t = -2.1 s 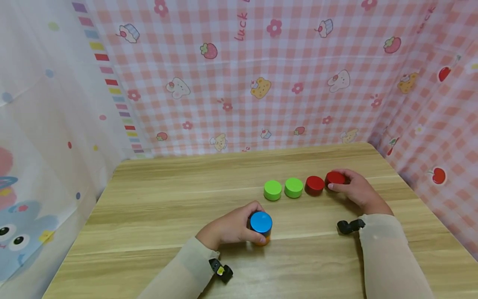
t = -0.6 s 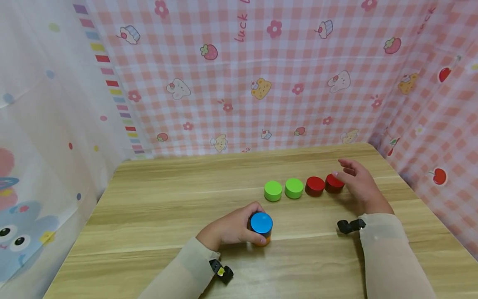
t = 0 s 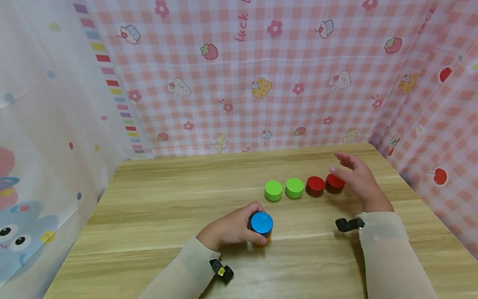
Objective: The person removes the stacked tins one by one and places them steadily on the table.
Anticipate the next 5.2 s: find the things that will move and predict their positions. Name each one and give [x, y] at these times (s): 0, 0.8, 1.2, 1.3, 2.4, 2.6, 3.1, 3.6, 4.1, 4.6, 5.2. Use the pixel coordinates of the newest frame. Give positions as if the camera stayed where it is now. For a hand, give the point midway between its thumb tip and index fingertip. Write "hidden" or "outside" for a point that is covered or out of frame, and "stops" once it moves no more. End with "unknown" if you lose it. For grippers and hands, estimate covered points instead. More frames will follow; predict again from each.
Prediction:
right hand: [328, 159] [315, 158] [308, 159] [307, 160] [286, 171] [283, 174] [277, 180] [272, 187] [262, 197] [258, 208] [257, 215]

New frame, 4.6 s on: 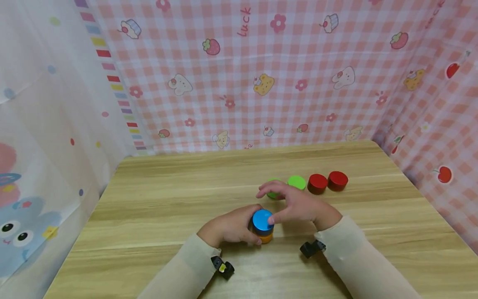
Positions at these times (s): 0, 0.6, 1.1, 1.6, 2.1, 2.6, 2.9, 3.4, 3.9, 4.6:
blue round tin: [263, 222] [263, 222] [263, 222] [263, 222] [264, 222] [267, 215] [270, 208] [274, 202] [279, 196] [283, 189]
right hand: [260, 205] [259, 213] [259, 216] [260, 219] [260, 219] [264, 212] [266, 206] [270, 199] [274, 193] [279, 186]

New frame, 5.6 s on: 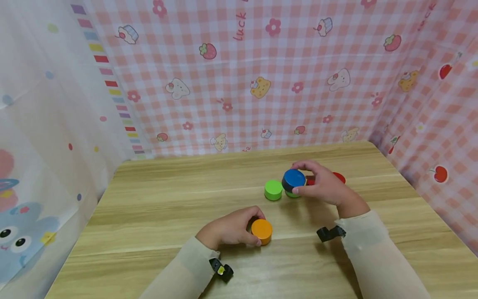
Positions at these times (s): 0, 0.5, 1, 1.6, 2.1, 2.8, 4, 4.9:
blue round tin: [294, 181] [300, 176] [306, 174] [321, 169] [330, 167] [344, 165] [358, 174] [356, 180]
right hand: [289, 178] [295, 174] [301, 171] [314, 165] [323, 163] [336, 160] [349, 168] [348, 175]

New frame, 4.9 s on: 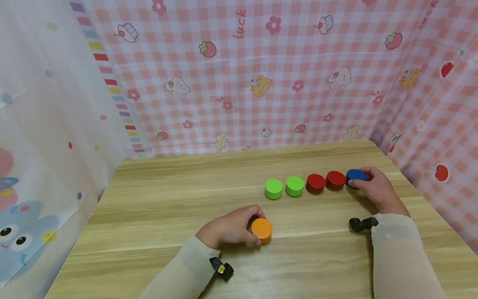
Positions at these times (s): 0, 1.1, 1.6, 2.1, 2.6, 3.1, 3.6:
orange round tin: [261, 230] [261, 224] [258, 215] [255, 206] [251, 194] [251, 187] [253, 187]
left hand: [261, 229] [261, 222] [258, 213] [256, 204] [252, 193] [252, 185] [253, 185]

